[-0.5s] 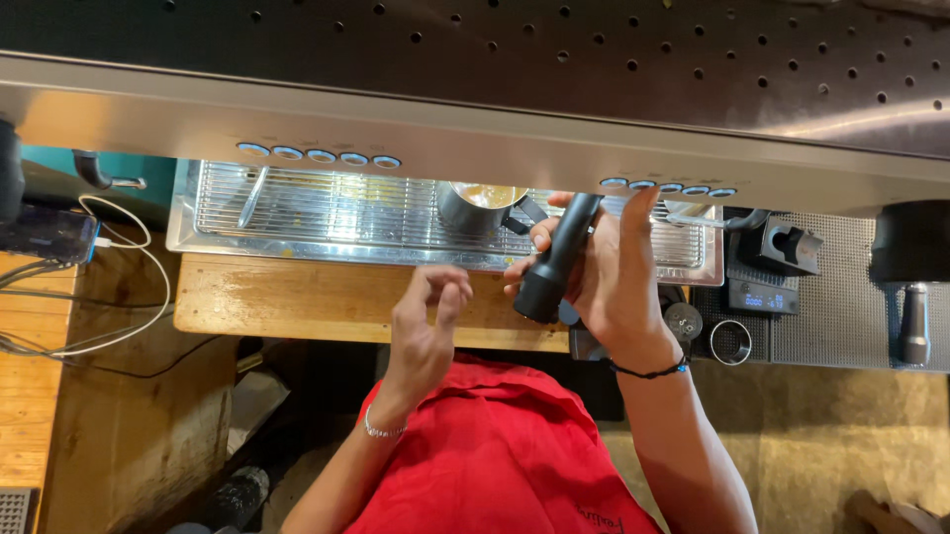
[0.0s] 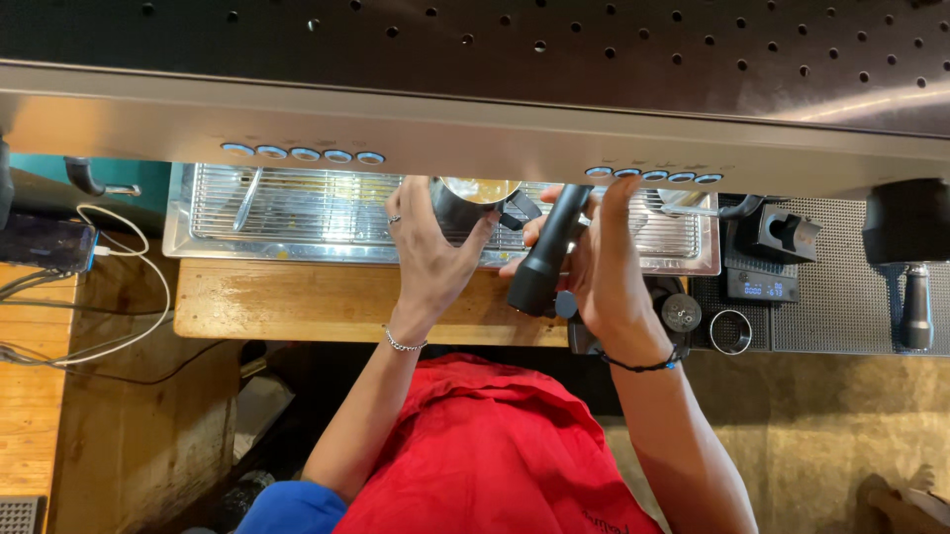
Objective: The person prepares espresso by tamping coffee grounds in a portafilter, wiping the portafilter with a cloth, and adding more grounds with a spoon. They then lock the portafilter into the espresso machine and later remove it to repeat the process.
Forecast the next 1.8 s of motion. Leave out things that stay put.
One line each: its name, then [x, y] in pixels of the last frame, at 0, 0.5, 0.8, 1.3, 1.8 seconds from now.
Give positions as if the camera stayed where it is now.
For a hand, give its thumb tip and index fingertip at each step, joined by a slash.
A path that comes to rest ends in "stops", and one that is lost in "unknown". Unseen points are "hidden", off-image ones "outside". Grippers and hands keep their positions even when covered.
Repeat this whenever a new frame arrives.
small black pitcher of coffee: [472, 203] [510, 207] [557, 207] [573, 221] hidden
left hand: [496, 215]/[436, 162] [535, 234]/[472, 176] [546, 218]/[496, 174] [575, 318]/[572, 327] [744, 346]/[738, 328]
right hand: [643, 184]/[545, 195] [626, 205]/[547, 193] [611, 230]/[541, 204] [647, 328]/[639, 313] [884, 307]/[921, 293]

